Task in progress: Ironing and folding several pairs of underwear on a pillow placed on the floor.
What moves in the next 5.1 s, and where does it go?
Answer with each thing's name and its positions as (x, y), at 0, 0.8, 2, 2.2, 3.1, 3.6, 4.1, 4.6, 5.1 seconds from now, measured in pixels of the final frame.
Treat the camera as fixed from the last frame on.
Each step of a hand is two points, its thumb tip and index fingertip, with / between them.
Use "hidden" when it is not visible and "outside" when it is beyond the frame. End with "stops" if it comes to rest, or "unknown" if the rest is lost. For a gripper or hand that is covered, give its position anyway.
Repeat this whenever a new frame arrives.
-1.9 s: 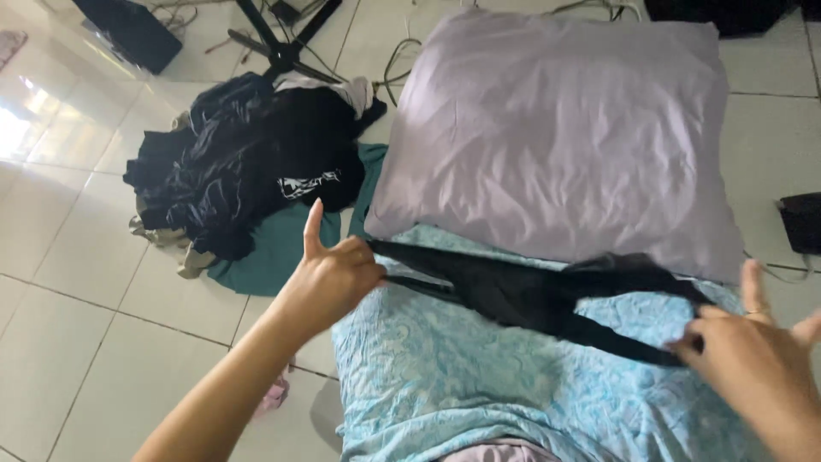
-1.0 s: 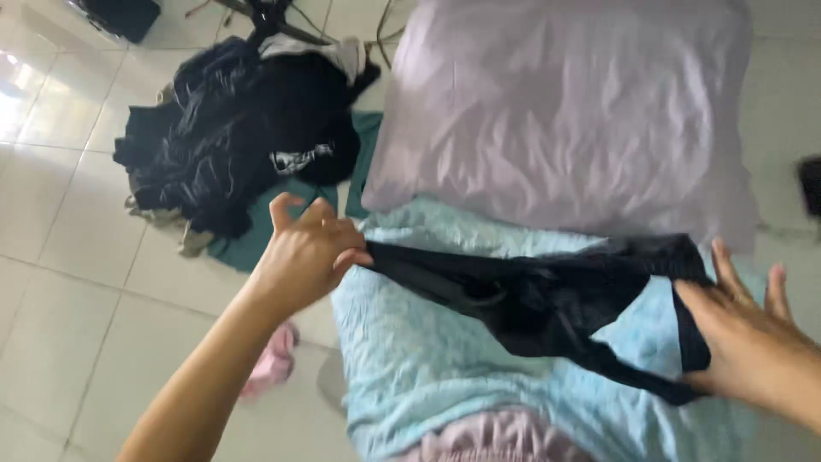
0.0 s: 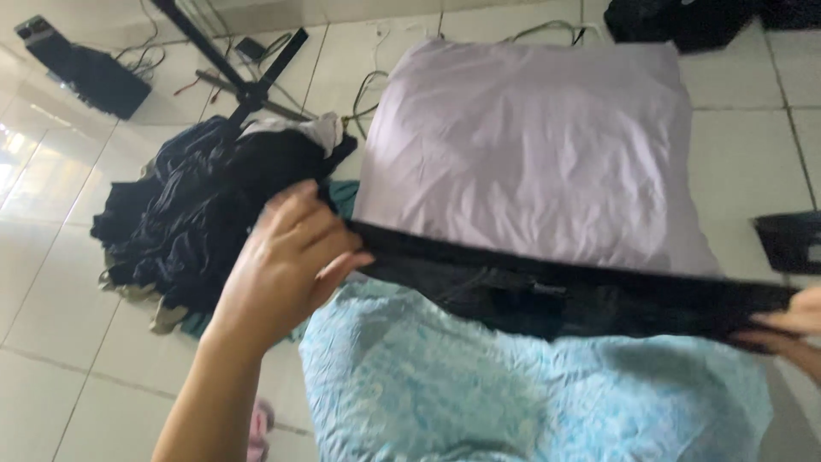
black briefs: (545, 298) (522, 210) (523, 198) (523, 200) (514, 202) stops
black clothes iron: (793, 241) (793, 241) (793, 241) (793, 241) (793, 241) (672, 170) (523, 213) (519, 217) (522, 207)
left hand: (367, 264)/(349, 250) (443, 144)/(451, 129) (425, 197)/(433, 185) (432, 186)/(435, 177) (548, 250)/(544, 211) (420, 233)/(419, 214) (432, 228)/(424, 209) (436, 233)/(439, 216) (430, 232)/(435, 213)

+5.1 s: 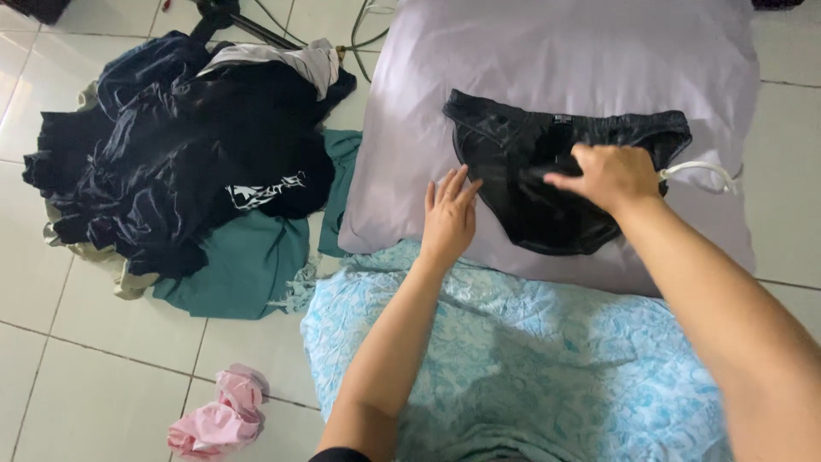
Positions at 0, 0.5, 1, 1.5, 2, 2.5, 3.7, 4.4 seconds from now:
black clothes iron: (593, 184) (603, 157) (600, 225) (588, 224) (594, 230) (599, 150) (561, 143) (649, 142)
left hand: (471, 203)/(479, 181) (449, 188)/(452, 170) (446, 183)/(447, 166) (448, 183)/(446, 167) (449, 190)/(446, 175) (504, 192)/(476, 171) (486, 174)/(473, 181) (471, 180)/(466, 178)
right hand: (546, 187)/(585, 170) (568, 162)/(603, 141) (547, 228)/(582, 210) (542, 235)/(575, 217) (548, 244)/(576, 225) (568, 142)/(608, 125) (527, 127)/(558, 111) (621, 124)/(673, 121)

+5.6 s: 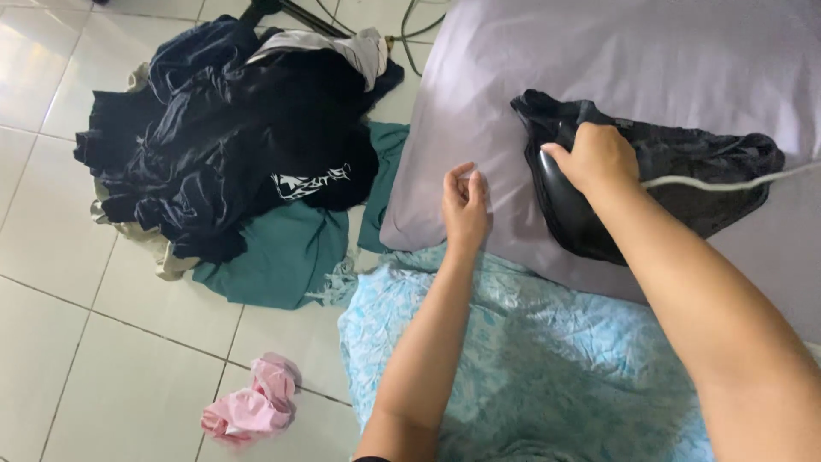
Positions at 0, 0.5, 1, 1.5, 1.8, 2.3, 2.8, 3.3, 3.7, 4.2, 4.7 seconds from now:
black clothes iron: (575, 186) (572, 186) (574, 200) (570, 196) (574, 201) (606, 217) (766, 143) (685, 211) (696, 217) (690, 242) (699, 228)
left hand: (477, 175)/(472, 166) (476, 177)/(472, 169) (474, 173)/(471, 164) (477, 172)/(473, 164) (477, 174)/(473, 165) (475, 179)/(472, 170) (472, 174)/(470, 165) (469, 173)/(469, 167) (474, 176)/(473, 169) (475, 176)/(475, 169) (496, 162)/(493, 150)
right hand: (545, 150)/(585, 152) (542, 155)/(581, 152) (541, 170)/(580, 165) (535, 168)/(575, 164) (537, 177)/(574, 171) (566, 199)/(604, 189) (736, 163)/(794, 140) (645, 209)/(680, 189) (650, 219)/(691, 200) (636, 245)/(675, 225) (645, 235)/(684, 215)

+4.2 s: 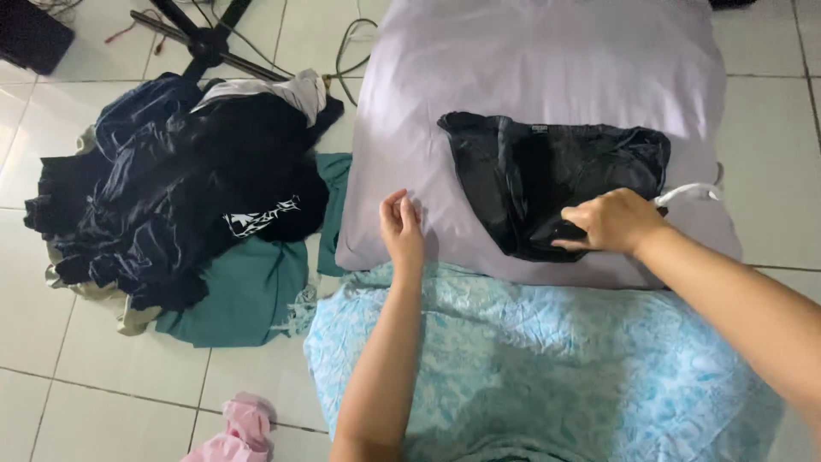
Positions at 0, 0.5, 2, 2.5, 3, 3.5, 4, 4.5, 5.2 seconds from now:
black clothes iron: (600, 231) (604, 217) (572, 184) (712, 177) outside outside (819, 188) (586, 182) (601, 180)
left hand: (406, 197)/(406, 190) (422, 182)/(418, 171) (443, 155)/(448, 142) (513, 168)/(515, 148) (595, 192)/(582, 149) (650, 197)/(640, 157) (540, 170)/(548, 152) (490, 190)/(485, 163) (476, 185)/(468, 156)
right hand: (556, 241)/(587, 218) (560, 231)/(591, 208) (530, 190)/(561, 170) (692, 187)/(722, 174) outside outside outside (554, 181)/(579, 161) (566, 182)/(595, 162)

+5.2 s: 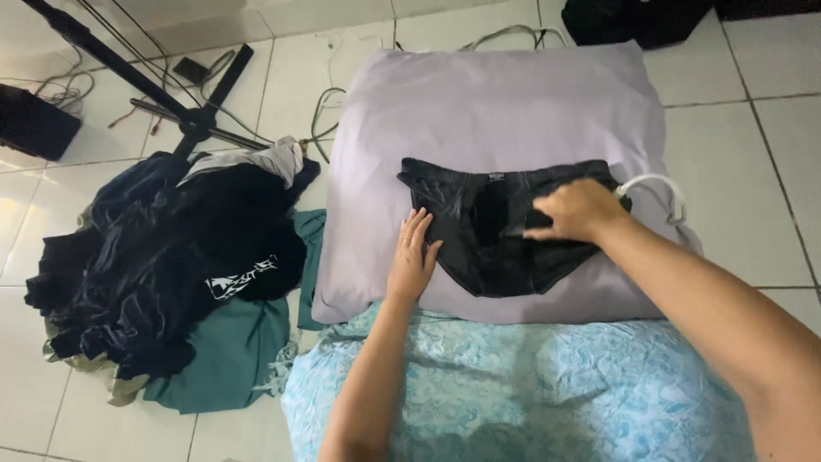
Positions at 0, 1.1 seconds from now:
black clothes iron: (562, 228) (785, 166)
left hand: (439, 242)/(428, 216) (493, 238)/(492, 213)
right hand: (528, 234)/(555, 211) (793, 175)/(804, 176)

